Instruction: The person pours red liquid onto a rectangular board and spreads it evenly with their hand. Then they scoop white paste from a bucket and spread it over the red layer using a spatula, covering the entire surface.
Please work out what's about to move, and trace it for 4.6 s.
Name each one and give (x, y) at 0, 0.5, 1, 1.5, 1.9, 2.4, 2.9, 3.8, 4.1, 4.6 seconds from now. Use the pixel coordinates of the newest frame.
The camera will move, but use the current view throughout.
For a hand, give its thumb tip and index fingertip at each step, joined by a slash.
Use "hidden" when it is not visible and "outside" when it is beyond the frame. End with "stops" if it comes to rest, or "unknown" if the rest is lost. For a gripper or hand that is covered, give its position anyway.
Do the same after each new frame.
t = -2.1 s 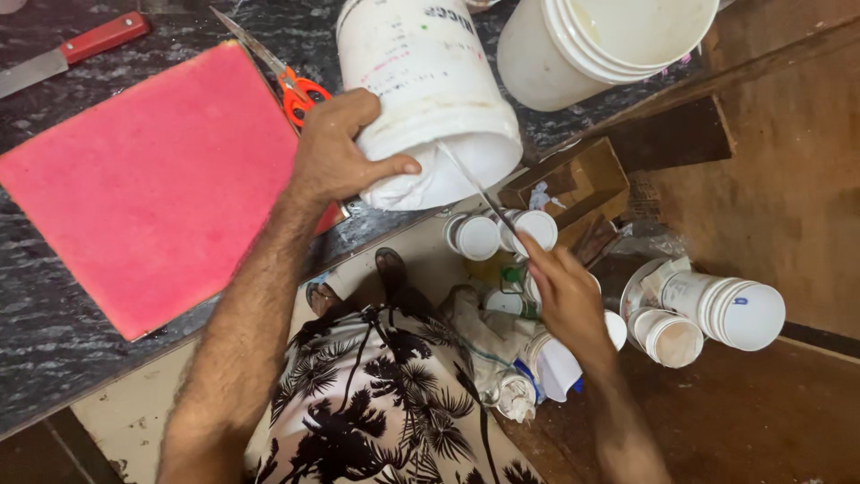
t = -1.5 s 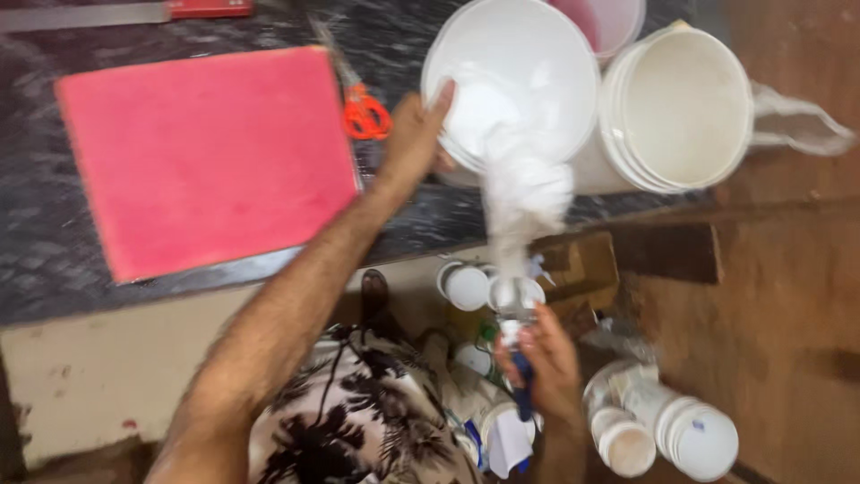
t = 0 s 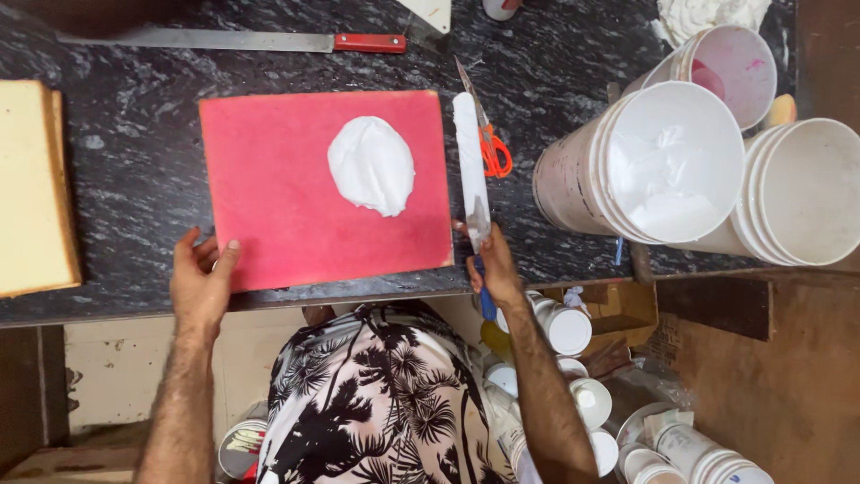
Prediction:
long icing spatula with blue handle: (476, 208) (449, 206) (362, 219) (436, 188) (434, 173) (384, 187) (341, 190) (302, 177) (271, 178) (347, 211)
rectangular red-soaked cake layer on board: (327, 188) (342, 181) (318, 182) (319, 180) (335, 181) (350, 182) (349, 183) (343, 163) stops
left hand: (240, 246)/(201, 230) (272, 228)/(232, 189) (256, 249)/(223, 188) (256, 243)/(220, 185) (267, 243)/(232, 187) (285, 244)/(254, 186) (282, 243)/(256, 191) (255, 227)/(245, 193) (239, 218)/(241, 189) (62, 167)/outside
right hand: (489, 233)/(475, 230) (455, 267)/(456, 233) (384, 263)/(374, 227) (427, 252)/(426, 219) (452, 226)/(447, 197) (404, 244)/(404, 211) (355, 249)/(355, 209) (306, 238)/(329, 217) (290, 270)/(285, 214) (365, 260)/(356, 220)

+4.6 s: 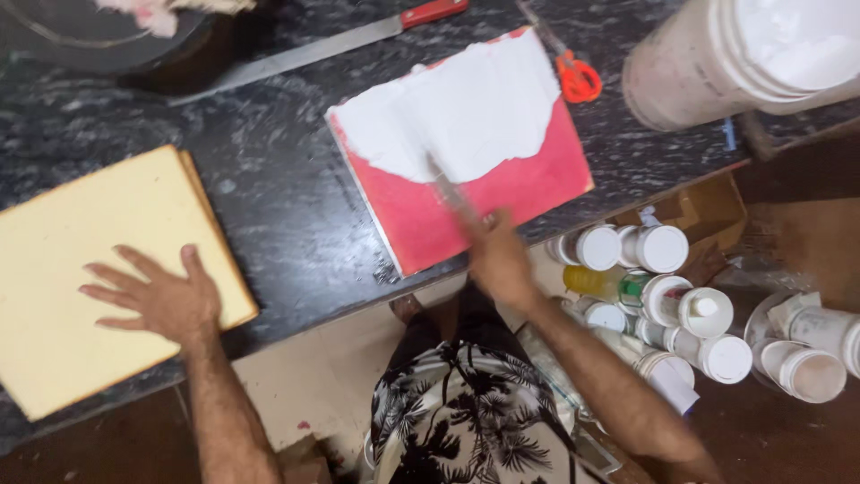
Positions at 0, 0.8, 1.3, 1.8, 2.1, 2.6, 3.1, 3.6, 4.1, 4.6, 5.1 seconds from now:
long icing spatula with blue handle: (454, 199) (556, 103) (384, 215) (565, 143) (468, 200) (411, 223) (540, 235) (512, 197) (512, 172) (572, 180) (783, 61)
left hand: (185, 246)/(113, 251) (272, 262)/(212, 238) (434, 280)/(373, 229) (426, 282)/(370, 229) (421, 279)/(361, 231) (371, 256)/(331, 220) (280, 131)/(291, 70) (305, 192)/(267, 159) (485, 267)/(438, 210) (461, 288)/(430, 248) (647, 186)/(638, 136)
right hand: (486, 239)/(466, 204) (565, 162)/(562, 132) (434, 262)/(414, 228) (580, 197)/(577, 174) (522, 239)/(503, 214) (456, 273)/(437, 246) (559, 298)/(556, 271) (540, 264)/(537, 233) (539, 239)/(536, 207) (588, 226)/(579, 193) (748, 146)/(777, 100)

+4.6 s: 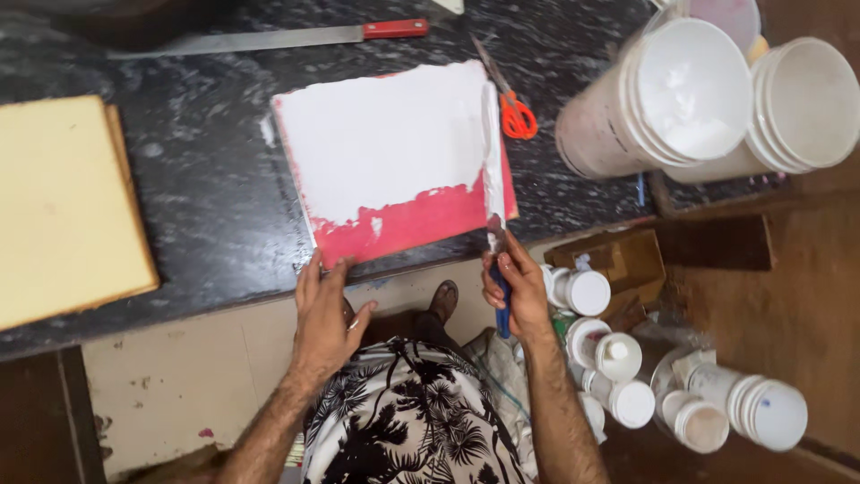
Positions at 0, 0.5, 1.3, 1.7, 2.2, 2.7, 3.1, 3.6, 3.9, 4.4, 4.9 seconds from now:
long icing spatula with blue handle: (494, 212) (698, 126) (711, 161) (724, 326) (616, 278) (621, 286) (656, 266) (644, 286) (514, 218) (399, 233) (345, 255)
white bucket of cream: (656, 100) (656, 100) (672, 117) (673, 148) (690, 166) (682, 157) (678, 162) (661, 125) (637, 115) stops
left hand: (372, 304)/(345, 261) (555, 227)/(549, 178) (646, 116)/(599, 64) (694, 103)/(678, 88) (714, 209)/(724, 160) (693, 173)/(691, 125) (683, 215)/(698, 153) (596, 130)/(588, 120) (378, 226)/(368, 211) (315, 275)/(263, 222) (296, 281)/(247, 227)
right hand: (503, 259)/(502, 226) (665, 202)/(690, 162) (717, 207)/(696, 211) (729, 369)/(718, 356) (623, 296)/(626, 262) (626, 340)/(635, 304) (669, 319)/(666, 279) (661, 331)/(648, 292) (533, 265)/(537, 236) (432, 277)/(423, 252) (374, 305)/(369, 276)

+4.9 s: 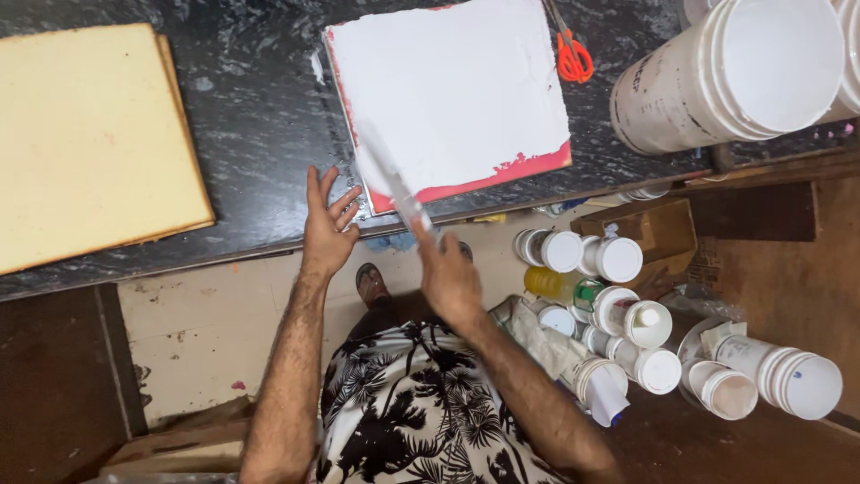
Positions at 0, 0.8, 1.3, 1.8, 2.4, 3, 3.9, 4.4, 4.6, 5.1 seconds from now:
long icing spatula with blue handle: (406, 204) (499, 224) (511, 163) (524, 166) (534, 157) (437, 150) (530, 106) (498, 105) (389, 136) (505, 132)
left hand: (354, 228)/(310, 168) (352, 217)/(320, 163) (353, 213)/(326, 160) (350, 209)/(328, 157) (298, 199)/(275, 170) (313, 193)/(296, 166) (311, 196)/(299, 171) (310, 199)/(300, 174) (312, 201)/(300, 177) (304, 198)/(291, 175)
right hand: (433, 257)/(429, 228) (518, 276)/(515, 248) (524, 207)/(518, 179) (524, 208)/(523, 178) (532, 224)/(539, 188) (458, 210)/(455, 180) (530, 157)/(530, 127) (508, 163)/(505, 126) (424, 201)/(410, 165) (506, 184)/(506, 154)

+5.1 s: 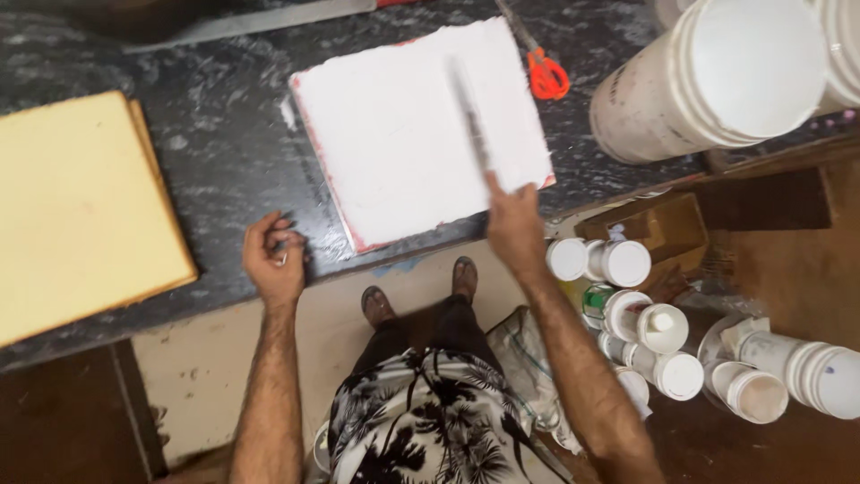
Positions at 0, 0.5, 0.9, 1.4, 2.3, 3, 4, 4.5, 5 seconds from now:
long icing spatula with blue handle: (481, 151) (535, 184) (398, 227) (547, 205) (504, 228) (545, 206) (460, 246) (420, 175) (403, 120)
left hand: (291, 236)/(276, 215) (293, 225)/(277, 203) (290, 231)/(273, 207) (277, 231)/(264, 209) (278, 232)/(268, 212) (279, 229)/(267, 210) (282, 226)/(271, 204) (281, 229)/(273, 205) (271, 231)/(262, 208)
right hand: (489, 202)/(485, 172) (536, 237)/(537, 205) (441, 282)/(422, 244) (550, 262)/(552, 230) (534, 286)/(525, 257) (547, 259)/(545, 229) (492, 301)/(469, 271) (476, 212)/(441, 195) (462, 152)/(428, 138)

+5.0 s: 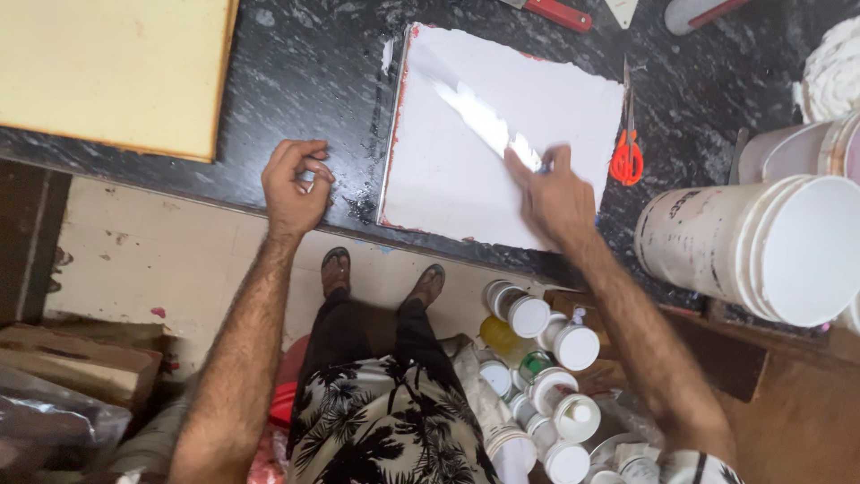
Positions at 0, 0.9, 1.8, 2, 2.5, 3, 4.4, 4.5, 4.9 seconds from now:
long icing spatula with blue handle: (497, 134) (589, 82) (514, 114) (523, 169) (523, 193) (752, 247) (435, 222) (415, 209) (644, 176)
left hand: (320, 169)/(324, 143) (324, 169)/(330, 147) (358, 165)/(364, 150) (341, 157)/(349, 143) (328, 139)/(332, 117) (302, 149)/(307, 129) (343, 151)/(350, 136) (344, 149)/(350, 134) (338, 141)/(346, 133)
right hand: (533, 194)/(510, 164) (630, 117)/(599, 81) (555, 152)/(534, 122) (560, 203)/(544, 171) (564, 207)/(530, 185) (795, 257)/(729, 239) (443, 290)/(445, 257) (433, 275)/(437, 242) (634, 224)/(645, 197)

